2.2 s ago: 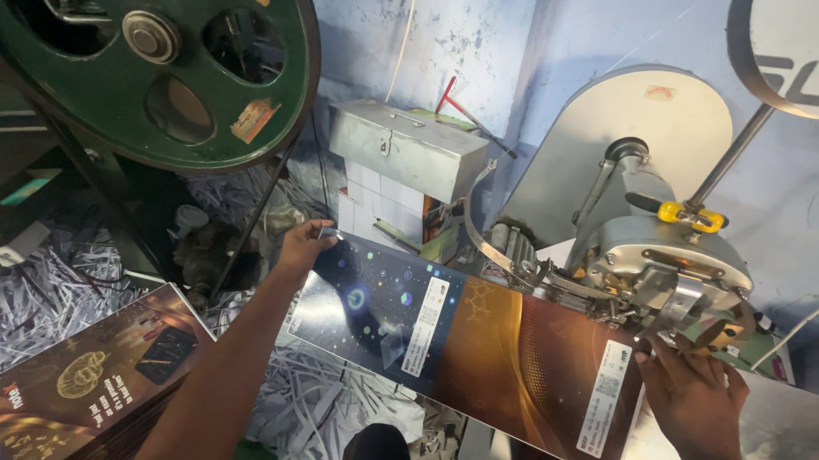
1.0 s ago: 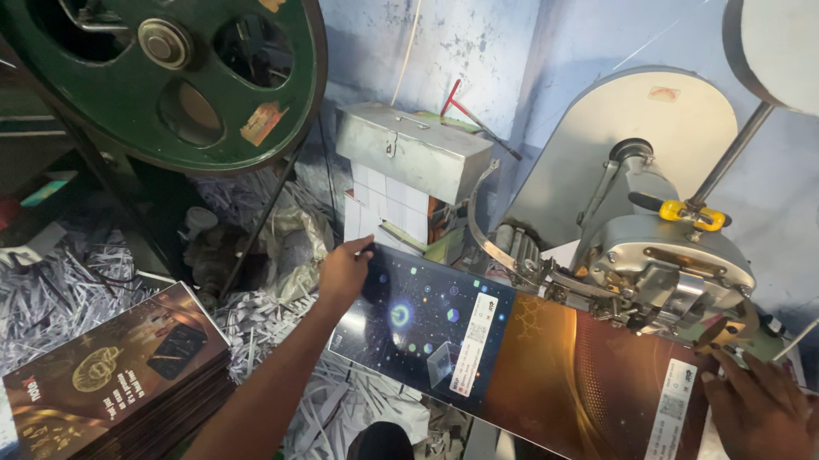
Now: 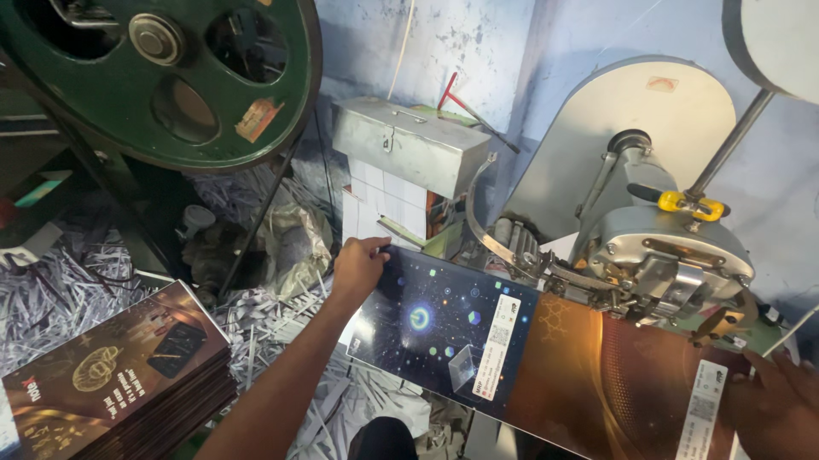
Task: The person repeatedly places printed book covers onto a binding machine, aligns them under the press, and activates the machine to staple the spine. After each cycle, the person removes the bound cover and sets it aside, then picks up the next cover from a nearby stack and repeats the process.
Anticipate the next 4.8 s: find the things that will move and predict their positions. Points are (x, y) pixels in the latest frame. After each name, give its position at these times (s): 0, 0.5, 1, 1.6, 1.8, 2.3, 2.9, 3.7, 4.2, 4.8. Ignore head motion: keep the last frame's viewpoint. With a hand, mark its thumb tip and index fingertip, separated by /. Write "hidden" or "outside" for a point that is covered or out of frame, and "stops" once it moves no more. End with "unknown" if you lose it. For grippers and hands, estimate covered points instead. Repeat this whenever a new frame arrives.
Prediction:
blue and brown printed book cover: (530, 363) (547, 366) (565, 376) (575, 377) (579, 378) (594, 386) (622, 395) (641, 399) (645, 401) (675, 410)
left hand: (386, 256)/(387, 238) (398, 262)/(391, 239) (403, 284)/(418, 261) (414, 282)/(423, 266) (415, 294)/(423, 273) (426, 307)/(438, 283) (450, 315)/(461, 290) (461, 320)/(473, 295) (462, 322)/(476, 295) (486, 331)/(499, 304)
right hand: (736, 376)/(743, 361) (634, 361)/(636, 345) (649, 368)/(664, 333) (660, 367)/(677, 329) (665, 361)/(684, 324) (616, 343)/(638, 329) (643, 357)/(669, 332) (657, 363)/(681, 350) (657, 361)/(683, 350) (631, 349)/(649, 322)

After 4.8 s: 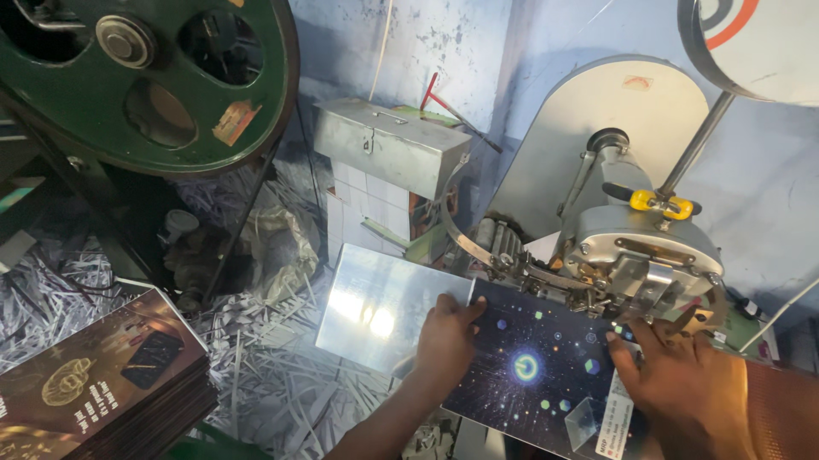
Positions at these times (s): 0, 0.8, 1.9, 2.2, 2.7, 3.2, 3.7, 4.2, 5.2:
blue and brown printed book cover: (658, 402) (690, 408) (707, 415) (726, 418) (761, 424) (774, 428) (784, 435) (794, 447) outside
left hand: (472, 330)/(484, 303) (498, 338)/(510, 308) (511, 343)/(525, 314) (527, 350)/(541, 320) (553, 357)/(568, 331) (562, 363)/(576, 333) (562, 365)/(574, 335) (562, 366)/(574, 336) (586, 380)/(589, 327)
right hand: (614, 343)/(632, 316) (655, 368)/(650, 351) (630, 354)/(651, 328) (602, 352)/(620, 319) (627, 360)/(649, 326) (635, 364)/(656, 328) (635, 365)/(651, 331) (675, 390)/(679, 336) outside

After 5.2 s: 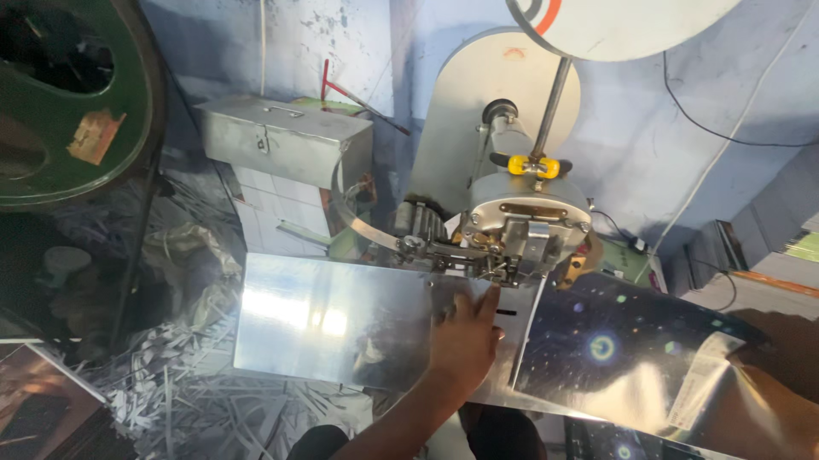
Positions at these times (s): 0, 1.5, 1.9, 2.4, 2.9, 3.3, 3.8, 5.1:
blue and brown printed book cover: (729, 383) outside outside outside outside outside hidden hidden
left hand: (499, 331)/(494, 283) (548, 357)/(579, 319) (550, 357)/(583, 320) (557, 350)/(584, 318) (526, 362)/(540, 319) (466, 346)/(470, 309) (404, 316)/(393, 284) (340, 300)/(325, 275)
right hand: (717, 378)/(710, 325) outside outside/(747, 459) (732, 406)/(753, 371) (581, 349)/(591, 305) (555, 334)/(579, 298) (520, 327)/(532, 292) (394, 301)/(380, 277)

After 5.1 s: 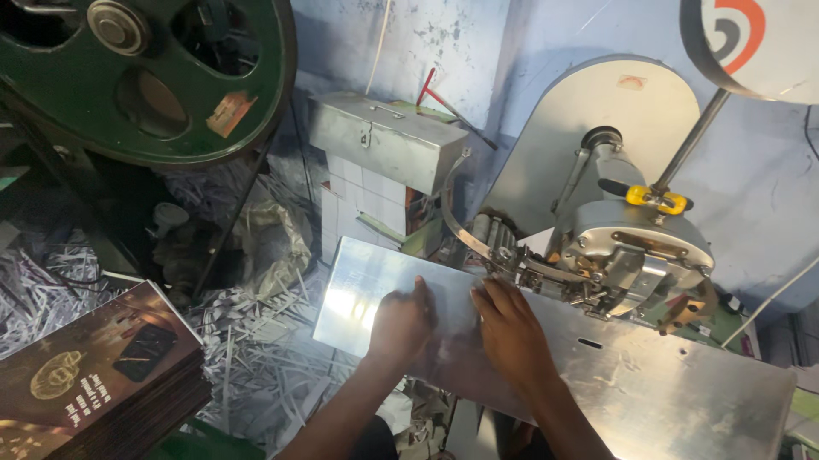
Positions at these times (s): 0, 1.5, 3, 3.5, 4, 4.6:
blue and brown printed book cover: (56, 376) (56, 376) (7, 417) (88, 393) (122, 377) (194, 352)
left hand: (428, 305)/(416, 277) (307, 331)/(313, 308) (180, 354)/(178, 337) (237, 353)/(243, 326) (289, 368)/(271, 337) (252, 277)/(245, 274)
right hand: (485, 317)/(475, 291) (389, 274)/(422, 256) (380, 275)/(409, 254) (303, 271)/(284, 299) (316, 303)/(307, 289) (349, 290)/(344, 270)

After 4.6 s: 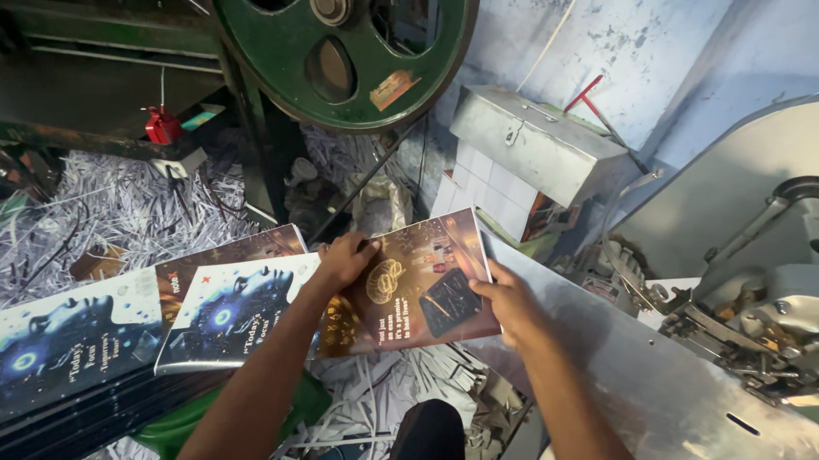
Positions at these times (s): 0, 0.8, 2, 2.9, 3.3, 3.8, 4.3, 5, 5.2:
blue and brown printed book cover: (326, 304) (337, 312) (383, 313) (398, 311) (397, 297) (398, 274) (420, 315) (431, 331) (426, 332)
left hand: (373, 247)/(365, 243) (385, 255)/(372, 247) (410, 260)/(395, 249) (299, 244)/(288, 242) (243, 294)/(247, 295) (218, 237)/(217, 221) (257, 223)/(257, 208) (276, 217)/(280, 203) (270, 212)/(273, 198)
right hand: (470, 284)/(466, 262) (482, 298)/(482, 273) (529, 343)/(521, 330) (563, 343)/(554, 334) (565, 327)/(560, 324) (661, 274)/(591, 280) (644, 362)/(638, 384) (669, 374)/(641, 366) (672, 382)/(640, 364)

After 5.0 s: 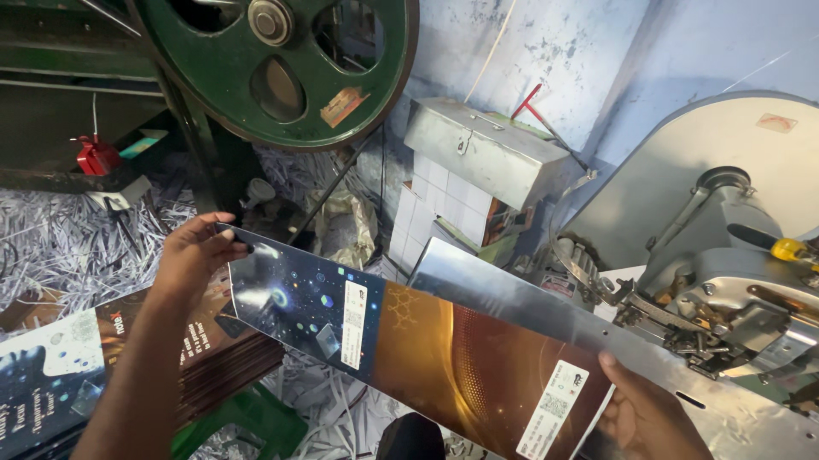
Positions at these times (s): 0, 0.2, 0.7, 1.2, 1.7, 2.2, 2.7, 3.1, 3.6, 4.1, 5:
blue and brown printed book cover: (384, 337) (378, 339) (369, 341) (344, 323) (327, 257) (396, 275) (440, 300) (465, 316) (502, 346) (523, 353) (525, 353)
left hand: (226, 233)/(230, 219) (220, 229)/(223, 215) (213, 228)/(215, 212) (181, 224)/(179, 207) (158, 147)/(153, 131) (286, 164)/(288, 153) (339, 190)/(342, 182) (359, 208)/(363, 195) (392, 228)/(397, 216) (406, 231)/(411, 220) (408, 231)/(412, 220)
right hand: (611, 360)/(589, 354) (615, 367)/(589, 353) (606, 380)/(571, 359) (589, 365)/(553, 341) (538, 297)/(517, 288) (573, 329)/(567, 316) (608, 345)/(613, 361) (648, 362)/(647, 380) (700, 401)/(718, 410) (727, 413)/(741, 380) (730, 416)/(746, 380)

